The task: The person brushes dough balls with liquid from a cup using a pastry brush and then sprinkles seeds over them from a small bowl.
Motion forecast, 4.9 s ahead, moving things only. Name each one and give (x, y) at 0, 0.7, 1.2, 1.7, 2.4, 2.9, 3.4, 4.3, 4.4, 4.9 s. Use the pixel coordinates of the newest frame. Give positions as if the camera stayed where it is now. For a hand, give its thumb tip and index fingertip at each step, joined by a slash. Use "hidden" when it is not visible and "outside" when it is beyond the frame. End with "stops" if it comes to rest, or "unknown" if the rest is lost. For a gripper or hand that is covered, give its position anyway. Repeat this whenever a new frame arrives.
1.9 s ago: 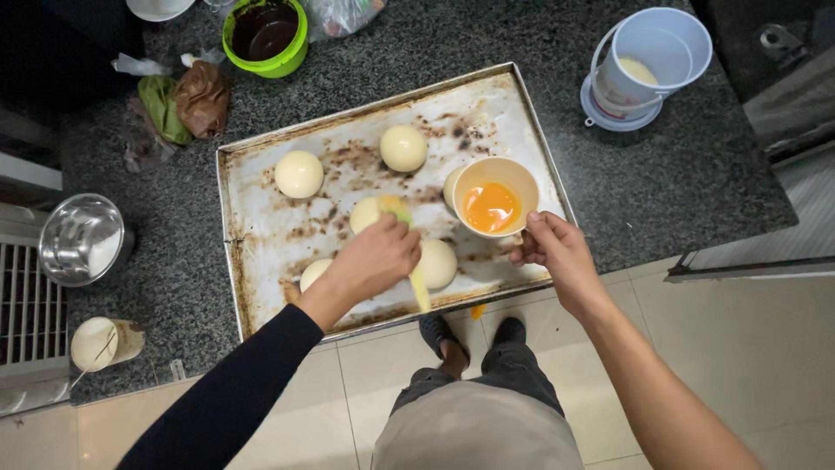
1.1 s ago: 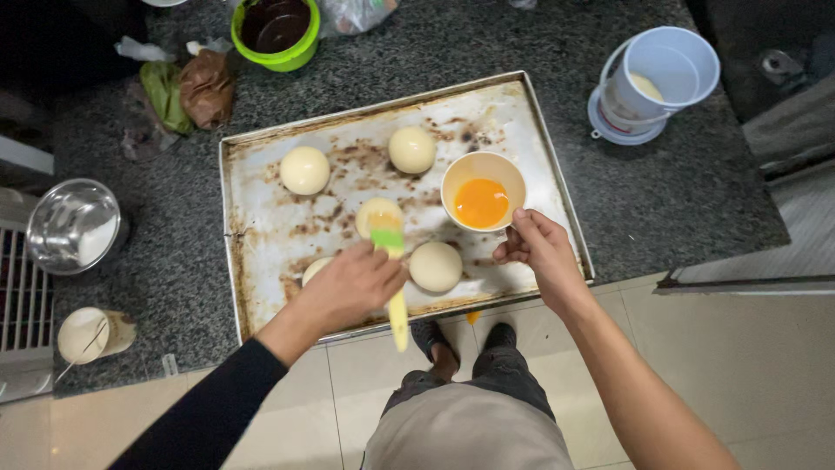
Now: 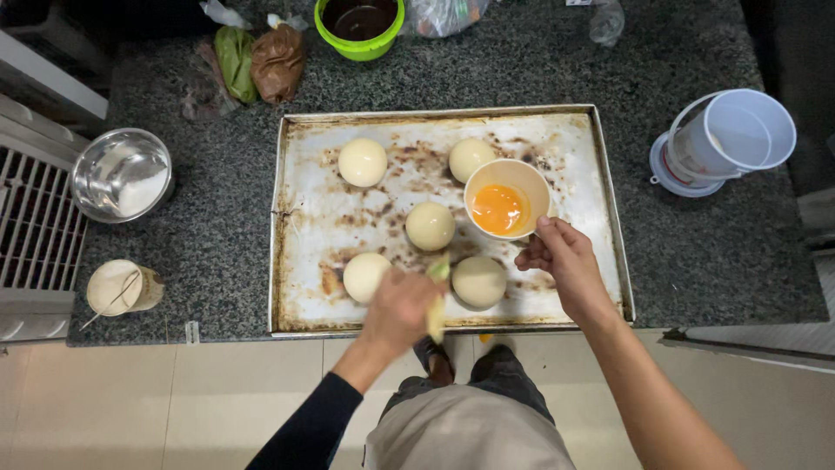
yellow and green pastry brush: (437, 298) (449, 257) (524, 233) (521, 248) (321, 231) (314, 233) (295, 249) (324, 325) (395, 337) (404, 336)
cream cup of egg wash: (506, 200) (545, 218) (531, 240) (511, 259) (457, 247) (460, 228) stops
left hand: (426, 296)/(438, 285) (450, 262)/(457, 255) (547, 233)/(535, 225) (538, 249)/(516, 257) (345, 223)/(342, 222) (318, 224)/(313, 234) (297, 234)/(299, 246) (331, 327)/(331, 321) (399, 333)/(397, 345) (404, 346)/(404, 331)
right hand: (544, 221)/(533, 241) (583, 238)/(573, 259) (575, 256)/(565, 273) (554, 269)/(544, 287) (499, 255)/(493, 271) (501, 246)/(498, 267) (498, 243)/(497, 267) (503, 241)/(502, 260) stops

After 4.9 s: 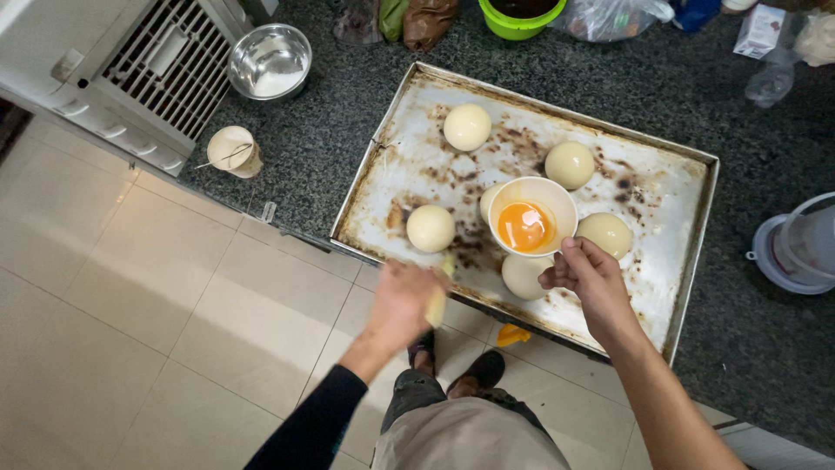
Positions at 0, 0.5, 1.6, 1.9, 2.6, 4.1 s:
yellow and green pastry brush: (441, 287) (437, 270) (460, 287) (484, 266) (463, 313) (364, 242)
cream cup of egg wash: (532, 217) (550, 227) (564, 237) (572, 238) (568, 244) (521, 247)
left hand: (437, 296)/(443, 283) (434, 275)/(448, 261) (455, 293)/(452, 288) (477, 272)/(475, 269) (460, 317)/(455, 313) (371, 247)/(372, 241)
right hand: (568, 241)/(560, 262) (585, 254)/(574, 272) (600, 266)/(587, 285) (607, 267)/(593, 285) (604, 269)/(591, 289) (554, 276)/(540, 293)

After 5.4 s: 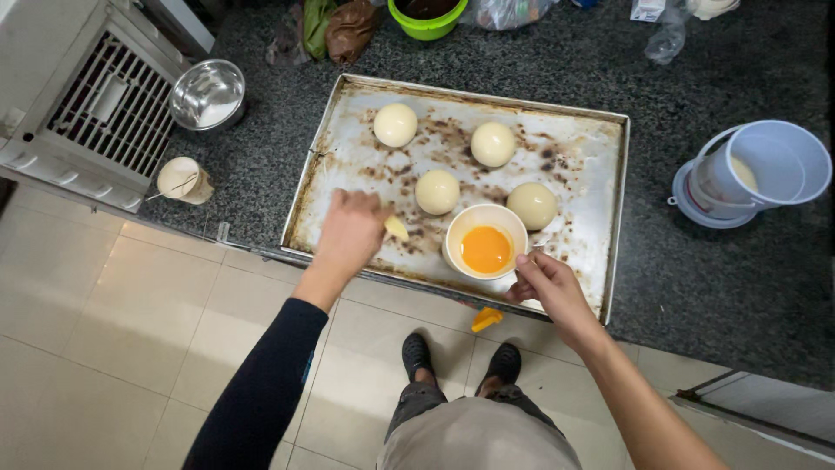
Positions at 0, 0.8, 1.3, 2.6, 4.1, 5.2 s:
yellow and green pastry brush: (386, 222) (485, 224) (518, 226) (426, 193) (513, 307) (518, 277)
cream cup of egg wash: (485, 242) (499, 252) (520, 250) (567, 215) (575, 223) (596, 224)
left hand: (383, 226)/(387, 219) (502, 226)/(486, 229) (531, 228)/(509, 228) (429, 183)/(421, 197) (503, 311)/(511, 298) (510, 287)/(523, 273)
right hand: (523, 258)/(517, 279) (538, 267)/(534, 287) (565, 266)/(558, 286) (604, 240)/(591, 262) (617, 238)/(613, 259) (635, 245)/(629, 266)

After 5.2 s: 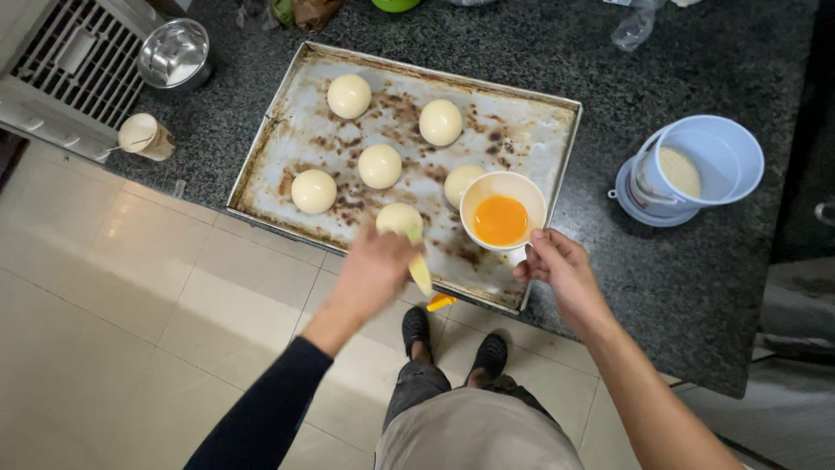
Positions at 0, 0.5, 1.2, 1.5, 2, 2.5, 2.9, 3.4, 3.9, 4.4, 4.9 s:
yellow and green pastry brush: (415, 257) (429, 238) (438, 254) (446, 248) (441, 260) (424, 267) (335, 256) (342, 260) (359, 266) (377, 233) (415, 232)
cream cup of egg wash: (502, 210) (511, 212) (526, 211) (530, 213) (523, 214) (502, 210) (474, 199) (436, 185) (455, 184) (490, 199) (518, 220)
left hand: (406, 266)/(420, 253) (416, 247)/(426, 235) (435, 251)/(432, 248) (431, 255)/(429, 254) (431, 270)/(428, 266) (418, 277)/(422, 268) (364, 259)/(360, 250) (360, 268)/(363, 254) (371, 271)/(381, 252) (378, 237)/(393, 223) (409, 235)/(421, 229)
right hand: (536, 234)/(530, 254) (543, 235)/(536, 255) (555, 236)/(547, 255) (558, 237)/(549, 258) (554, 237)/(545, 258) (537, 230)/(531, 251) (516, 220)/(510, 241) (485, 208)/(478, 228) (504, 212)/(495, 228) (530, 225)/(517, 238) (550, 246)/(538, 263)

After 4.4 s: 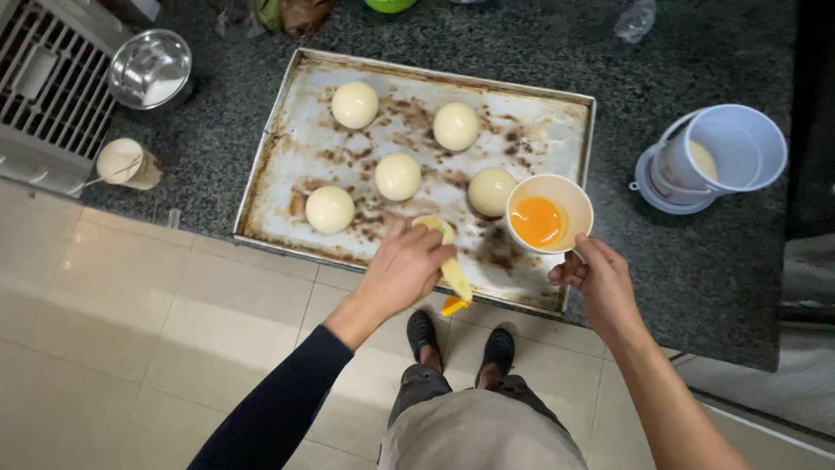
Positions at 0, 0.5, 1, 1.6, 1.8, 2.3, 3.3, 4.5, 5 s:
yellow and green pastry brush: (445, 261) (468, 253) (468, 313) (549, 265) (647, 257) (719, 298) (700, 282) stops
cream cup of egg wash: (548, 214) (569, 232) (595, 245) (630, 264) (657, 275) (699, 295) (681, 290) stops
left hand: (432, 261)/(446, 245) (462, 256)/(474, 248) (471, 317)/(463, 312) (573, 280)/(580, 264) (681, 273)/(688, 254) (711, 321)/(749, 301) (241, 210)/(223, 195) (207, 133)/(210, 133) (315, 87)/(319, 88)
right hand: (581, 235)/(565, 248) (600, 254)/(588, 271) (624, 267)/(614, 287) (663, 283)/(647, 302) (687, 293)/(672, 312) (716, 316)/(695, 328) (452, 150)/(452, 150) (249, 139)/(250, 141) (393, 131)/(394, 140)

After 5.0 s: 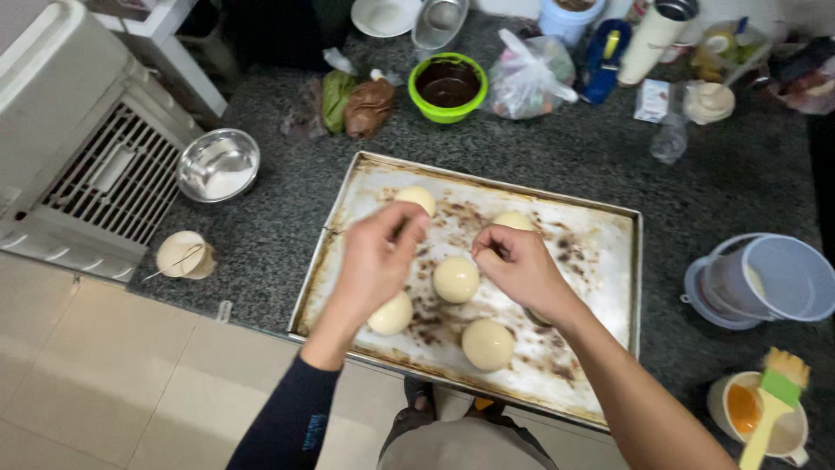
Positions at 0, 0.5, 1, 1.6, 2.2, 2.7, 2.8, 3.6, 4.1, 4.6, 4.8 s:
thin toothpick-like stick: hidden hidden (508, 245) (420, 197) (374, 209) (326, 184) (321, 186) (313, 220) (329, 206) (389, 213) (398, 178)
left hand: (429, 222)/(428, 221) (533, 258)/(532, 247) (505, 234)/(504, 228) (404, 189)/(407, 189) (353, 191)/(357, 187) (303, 177)/(306, 174) (300, 179)/(303, 176) (263, 192)/(269, 186) (311, 199)/(311, 193) (374, 197)/(373, 192) (381, 172)/(379, 170)
right hand: (477, 252)/(475, 259) (535, 263)/(532, 276) (527, 247)/(513, 254) (457, 216)/(449, 227) (398, 221)/(391, 230) (386, 221)/(382, 234) (380, 216)/(376, 233) (337, 218)/(341, 240) (344, 215)/(344, 222) (407, 222)/(404, 229) (454, 223)/(450, 230)

